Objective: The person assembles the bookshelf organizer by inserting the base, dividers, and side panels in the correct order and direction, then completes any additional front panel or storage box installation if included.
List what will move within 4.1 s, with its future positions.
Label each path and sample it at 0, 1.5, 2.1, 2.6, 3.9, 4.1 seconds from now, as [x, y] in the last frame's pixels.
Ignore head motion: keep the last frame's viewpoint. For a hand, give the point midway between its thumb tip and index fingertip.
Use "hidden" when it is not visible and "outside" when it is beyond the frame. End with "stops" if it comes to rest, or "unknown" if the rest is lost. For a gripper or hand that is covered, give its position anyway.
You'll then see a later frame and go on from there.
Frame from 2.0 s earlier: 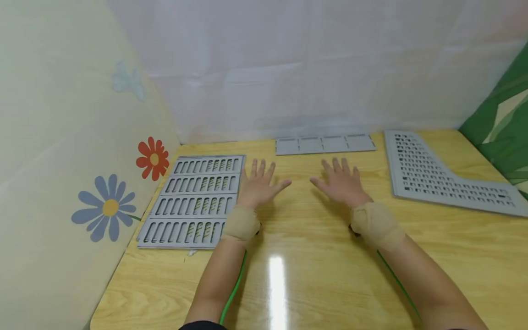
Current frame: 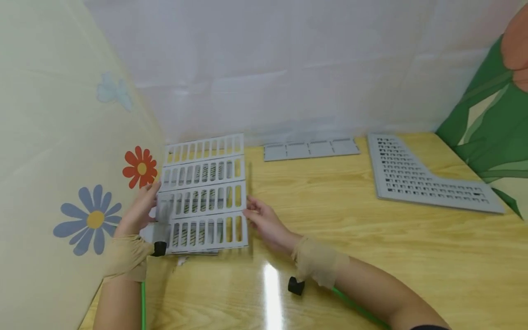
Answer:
gray slotted base panel: [204, 189] [294, 234] stops
gray perforated L-shaped divider: [406, 176] [406, 176] [406, 174] [417, 174] [354, 149] [353, 150]
left hand: [172, 183] [266, 252] [280, 285] [279, 286] [290, 248] [294, 249]
right hand: [254, 206] [356, 241] [428, 174] [438, 173] [374, 155] [371, 157]

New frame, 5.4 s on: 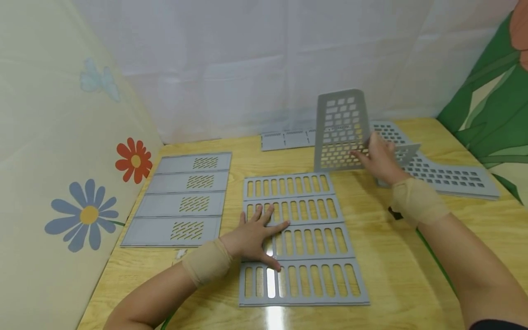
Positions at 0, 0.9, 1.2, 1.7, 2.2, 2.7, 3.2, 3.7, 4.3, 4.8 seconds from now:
gray perforated L-shaped divider: [350, 141] [303, 147] [284, 148] [278, 148] [276, 153] [279, 147] stops
gray perforated L-shaped divider: [412, 167] [412, 167] [412, 167] [412, 167] [412, 167] [408, 165] [412, 165] [417, 140] [393, 162] [383, 161]
right hand: [368, 148] [323, 152] [306, 151] [297, 150] [294, 149] [397, 148] [430, 169] [434, 148] [408, 171] [396, 173]

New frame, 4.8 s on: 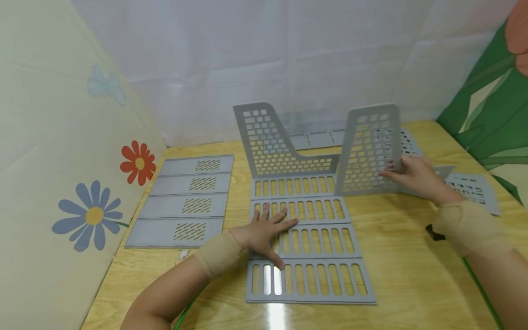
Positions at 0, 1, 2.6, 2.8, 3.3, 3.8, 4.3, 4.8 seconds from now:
gray slotted base panel: [303, 225] [303, 225] [303, 225] [303, 225] [299, 221] [299, 221] [298, 219] [298, 216]
gray perforated L-shaped divider: [381, 162] [339, 169] [279, 170] stops
gray perforated L-shaped divider: [412, 155] [412, 155] [412, 169] [412, 169] [416, 165] [427, 160] [406, 179] [393, 183]
right hand: [396, 174] [355, 178] [416, 162] [424, 170] [427, 169] [450, 158] [421, 193] [404, 195]

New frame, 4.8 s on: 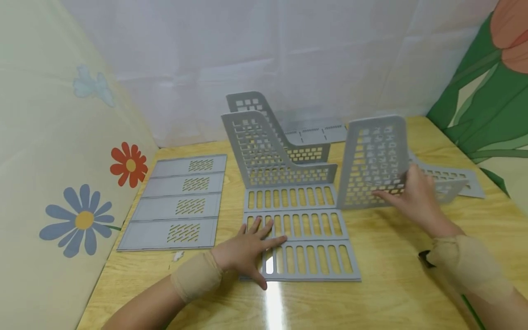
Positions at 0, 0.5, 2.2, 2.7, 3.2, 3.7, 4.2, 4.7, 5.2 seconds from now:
gray perforated L-shaped divider: [268, 160] [268, 160] [268, 160] [268, 160] [270, 153] [271, 144] [272, 142] stops
gray perforated L-shaped divider: [384, 174] [326, 178] [273, 181] [273, 181] [272, 180] [272, 172] stops
gray perforated L-shaped divider: [419, 170] [419, 170] [419, 170] [395, 164] [409, 166] [434, 156] [400, 189] [395, 193] [391, 192]
left hand: [288, 263] [288, 259] [290, 271] [298, 294] [301, 292] [300, 280] [295, 278] stops
right hand: [395, 186] [351, 189] [380, 144] [422, 165] [430, 174] [450, 171] [419, 201] [404, 193] [399, 196]

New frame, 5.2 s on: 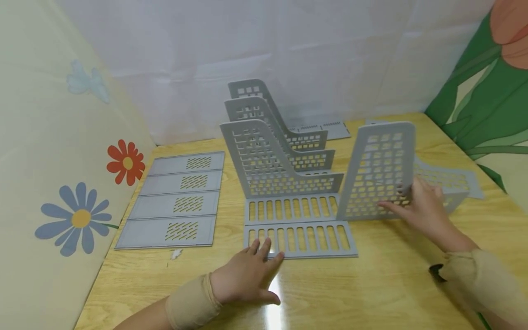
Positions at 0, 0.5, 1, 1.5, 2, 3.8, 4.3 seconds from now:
gray perforated L-shaped divider: [388, 184] [353, 188] [339, 187] [292, 195] [271, 194] [268, 186] [268, 186]
gray perforated L-shaped divider: [422, 171] [422, 171] [422, 171] [422, 171] [422, 171] [409, 168] [432, 180]
left hand: [294, 277] [294, 280] [293, 281] [293, 284] [293, 283] [290, 243] [268, 240]
right hand: [396, 190] [373, 197] [362, 203] [326, 212] [302, 210] [432, 180] [461, 205]

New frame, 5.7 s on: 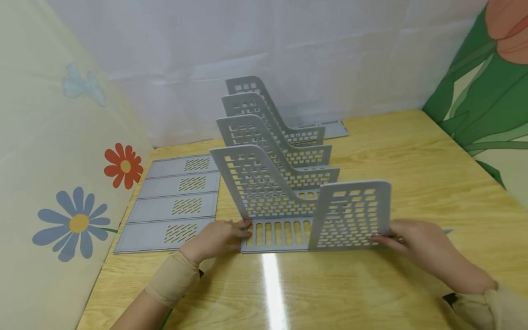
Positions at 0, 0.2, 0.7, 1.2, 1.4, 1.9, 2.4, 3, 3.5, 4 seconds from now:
gray slotted base panel: [293, 193] [293, 193] [293, 193] [293, 193] [293, 193] [293, 193] [293, 193] [293, 195] [302, 198] [328, 193]
gray perforated L-shaped divider: [267, 130] [267, 130] [267, 130] [267, 130] [267, 130] [267, 130] [267, 130] [269, 131] [275, 134] [274, 144]
gray perforated L-shaped divider: [268, 155] [268, 155] [268, 155] [268, 155] [268, 155] [268, 155] [268, 155] [270, 157] [272, 162] [279, 172]
gray perforated L-shaped divider: [265, 190] [265, 190] [265, 190] [265, 190] [265, 190] [265, 190] [265, 190] [264, 188] [266, 193] [273, 206]
gray perforated L-shaped divider: [361, 223] [338, 225] [302, 224] [283, 220] [280, 223] [270, 229] [272, 227] [272, 228] [267, 234] [291, 248]
left hand: [258, 243] [258, 244] [259, 243] [259, 242] [259, 242] [259, 239] [242, 206] [245, 201] unknown
right hand: [388, 243] [373, 247] [340, 244] [323, 242] [319, 243] [308, 242] [357, 196] [351, 214] [365, 201] [401, 169]

